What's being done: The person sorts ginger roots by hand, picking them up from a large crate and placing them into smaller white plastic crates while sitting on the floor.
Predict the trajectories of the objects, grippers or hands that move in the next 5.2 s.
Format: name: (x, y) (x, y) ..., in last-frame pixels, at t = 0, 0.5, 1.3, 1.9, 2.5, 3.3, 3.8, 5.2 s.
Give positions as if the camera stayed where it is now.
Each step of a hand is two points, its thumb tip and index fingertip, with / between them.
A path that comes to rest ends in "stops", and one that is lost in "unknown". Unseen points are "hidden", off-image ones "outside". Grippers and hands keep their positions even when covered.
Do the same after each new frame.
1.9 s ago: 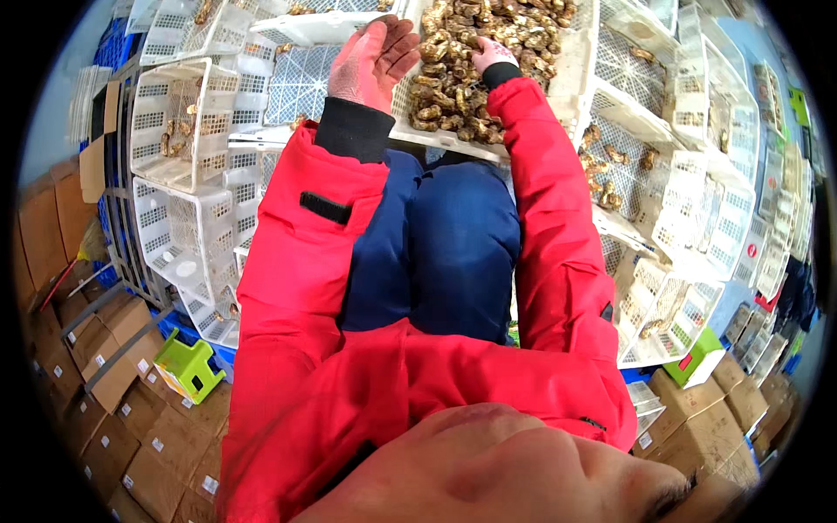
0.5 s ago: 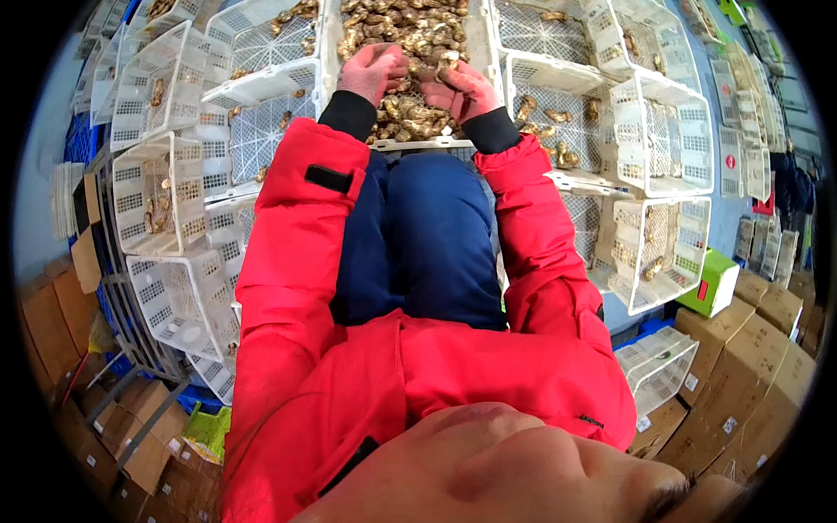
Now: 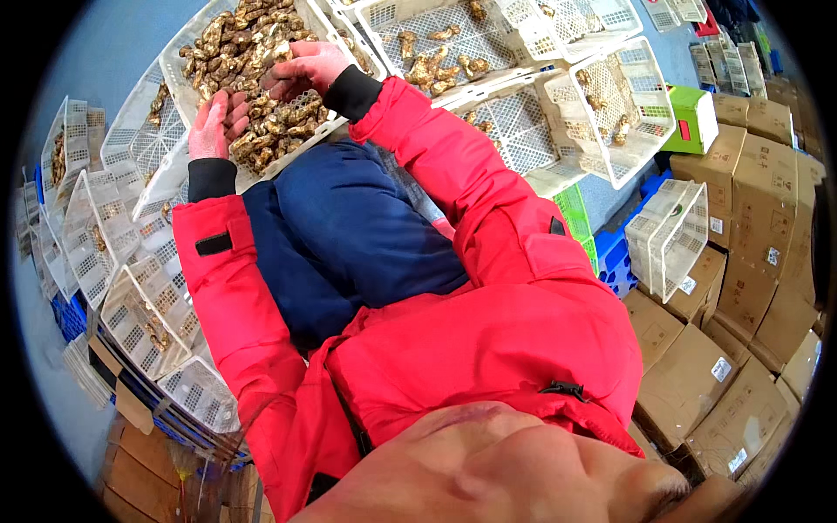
stubby brown ginger root: (276, 54) (264, 67) (204, 180) (189, 163) hidden hidden hidden hidden
small pale-tipped ginger root: hidden hidden (247, 91) (249, 72) (398, 78) hidden hidden hidden
oblong tan ginger root: hidden hidden hidden hidden hidden hidden (265, 86) (360, 64)
left hand: (219, 97)/(227, 89) (215, 84)/(236, 75) (182, 175)/(193, 158) (151, 159)/(177, 134) (214, 86)/(252, 70) (172, 108)/(187, 92) (152, 167)/(159, 146) (176, 128)/(193, 112)
right hand: (279, 68)/(283, 66) (262, 87)/(270, 59) (248, 103)/(246, 87) (255, 68)/(248, 54) (407, 94)/(399, 56) (567, 173)/(567, 166) (267, 95)/(260, 84) (360, 48)/(348, 44)

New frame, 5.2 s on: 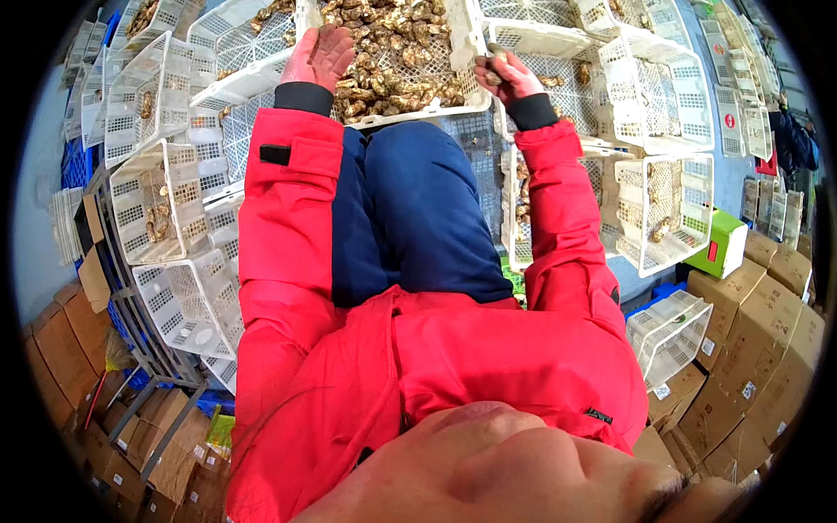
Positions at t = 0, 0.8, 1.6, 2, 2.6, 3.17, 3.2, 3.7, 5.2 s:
oblong tan ginger root: (492, 73) (515, 77) (305, 62) hidden hidden hidden hidden hidden hidden
long pale-tipped ginger root: hidden hidden hidden hidden (347, 18) (402, 5) (406, 6) (404, 11) (402, 31)
left hand: (310, 31)/(331, 28) (325, 31)/(345, 30) (288, 50)/(302, 49) (263, 55)/(281, 51) (306, 61)/(321, 65) (357, 16)/(368, 14) (361, 19)/(368, 16) (399, 31)/(380, 13) (386, 24)/(406, 37)
right hand: (500, 59)/(488, 51) (536, 70)/(516, 63) (429, 11)/(416, 15) (361, 22)/(361, 16) (340, 24)/(346, 12) (418, 10)/outside (415, 12)/outside (415, 14)/outside (423, 23)/outside

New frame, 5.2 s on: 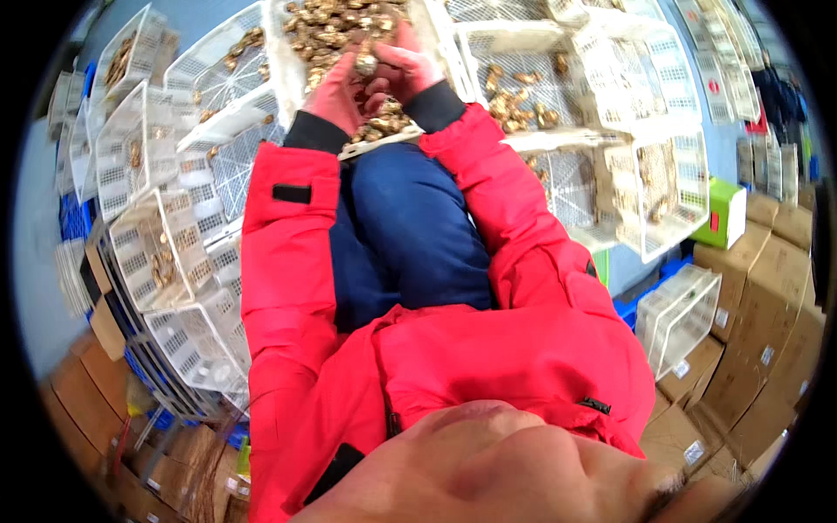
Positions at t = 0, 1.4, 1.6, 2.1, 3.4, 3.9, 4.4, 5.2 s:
long pale-tipped ginger root: (366, 59) (495, 142) (494, 139) (506, 183) hidden hidden hidden hidden
thick mottled ginger root: hidden hidden hidden hidden hidden hidden (346, 72) (367, 35)
left hand: (350, 55)/(373, 64) (332, 59)/(349, 62) (333, 57)/(350, 60) (327, 58)/(347, 61) (326, 59)/(344, 62) (257, 64)/(277, 52) (239, 84)/(255, 70) (354, 61)/(357, 37)
right hand: (385, 49)/(384, 15) (505, 142)/(498, 118) (506, 139)/(501, 115) (512, 183)/(511, 160) (540, 150)/(533, 145) (522, 125)/(515, 121) (347, 78)/(340, 61) (371, 48)/(368, 12)

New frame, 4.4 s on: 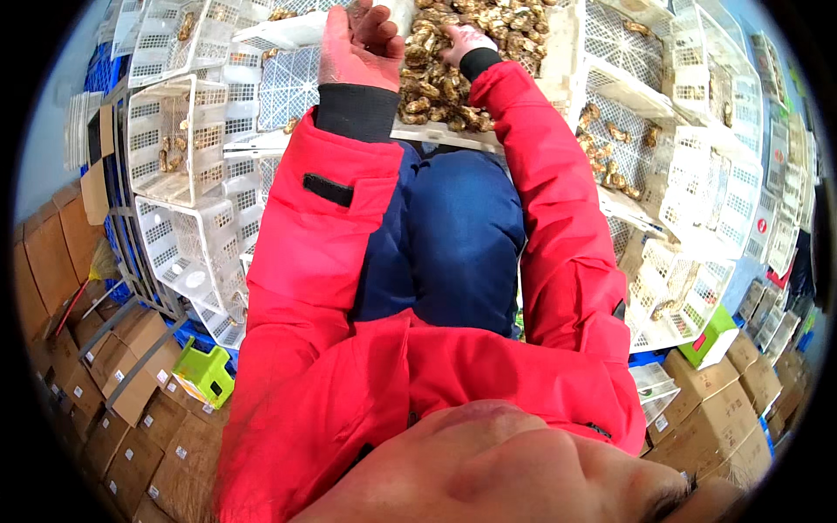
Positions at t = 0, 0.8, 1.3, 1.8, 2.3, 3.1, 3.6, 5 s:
thick mottled ginger root: (446, 39) (512, 31) (512, 25) (511, 33) (494, 32) (356, 42) (293, 156) hidden
left hand: (336, 12)/(362, 5) (484, 51)/(495, 24) (479, 38)/(490, 30) (482, 39)/(495, 46) (510, 36)/(506, 41) (329, 31)/(348, 12) (272, 144)/(289, 139) (382, 30)/(392, 18)
right hand: (445, 46)/(444, 25) (517, 53)/(523, 5) (520, 42)/outside (534, 55)/(531, 14) (540, 51)/(553, 15) (563, 53)/(557, 36) (533, 50)/(525, 40) (486, 52)/(472, 25)

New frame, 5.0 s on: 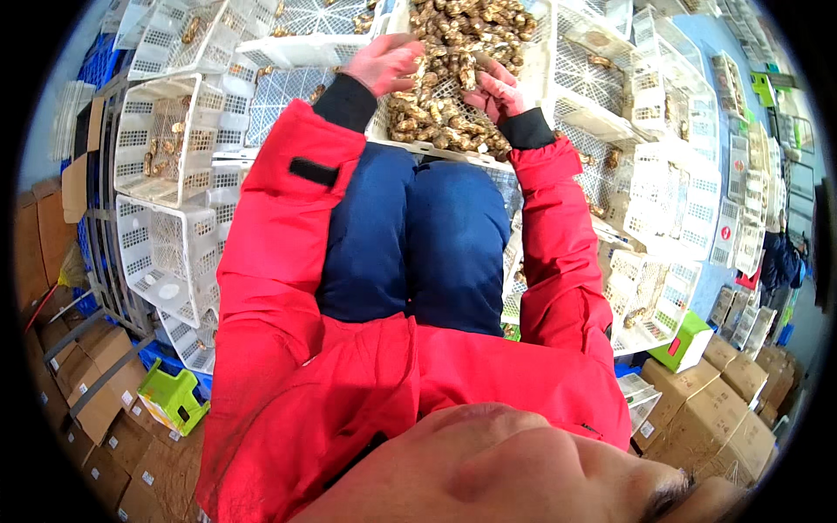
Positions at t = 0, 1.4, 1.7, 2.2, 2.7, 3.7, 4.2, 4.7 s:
knobby tan ginger root: (467, 72) (494, 82) (495, 77) (498, 90) (365, 25) hidden hidden hidden
large brown and cream ginger root: hidden hidden hidden hidden hidden (438, 25) (432, 31) (451, 41)
left hand: (409, 47)/(414, 40) (497, 74)/(486, 69) (471, 70)/(479, 54) (481, 83)/(491, 66) (348, 23)/(355, 19) (421, 62)/(428, 66) (416, 68)/(425, 74) (429, 29)/(443, 47)
right hand: (488, 78)/(476, 56) (488, 96)/(502, 67) (497, 98)/(505, 77) (499, 103)/(505, 100) (496, 66)/(497, 59) (427, 30)/(449, 17) (422, 33)/(444, 31) (457, 59)/(466, 29)

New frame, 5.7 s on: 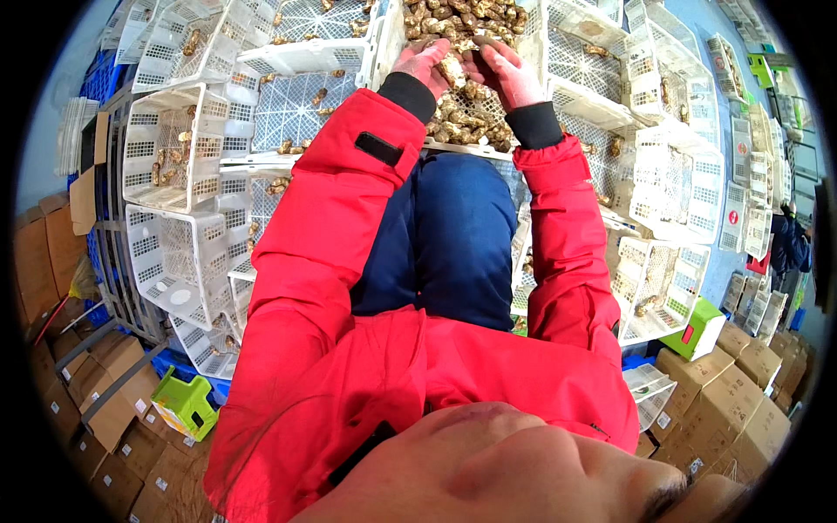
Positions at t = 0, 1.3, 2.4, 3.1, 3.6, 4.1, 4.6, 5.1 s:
large brown and cream ginger root: (452, 68) (476, 83) (480, 66) (487, 65) (490, 67) (466, 61) (468, 54) (472, 67)
left hand: (442, 40)/(449, 36) (466, 57)/(454, 43) (462, 59)/(483, 71) (471, 61)/(477, 82) (469, 62)/(482, 78) (459, 41)/(451, 32) (449, 43)/(463, 46) (472, 60)/(474, 53)
right hand: (490, 50)/(477, 41) (490, 71)/(466, 72) (475, 80)/(479, 57) (486, 78)/(484, 49) (489, 77)/(484, 51) (482, 84)/(494, 46) (481, 67)/(500, 37) (495, 84)/(490, 70)

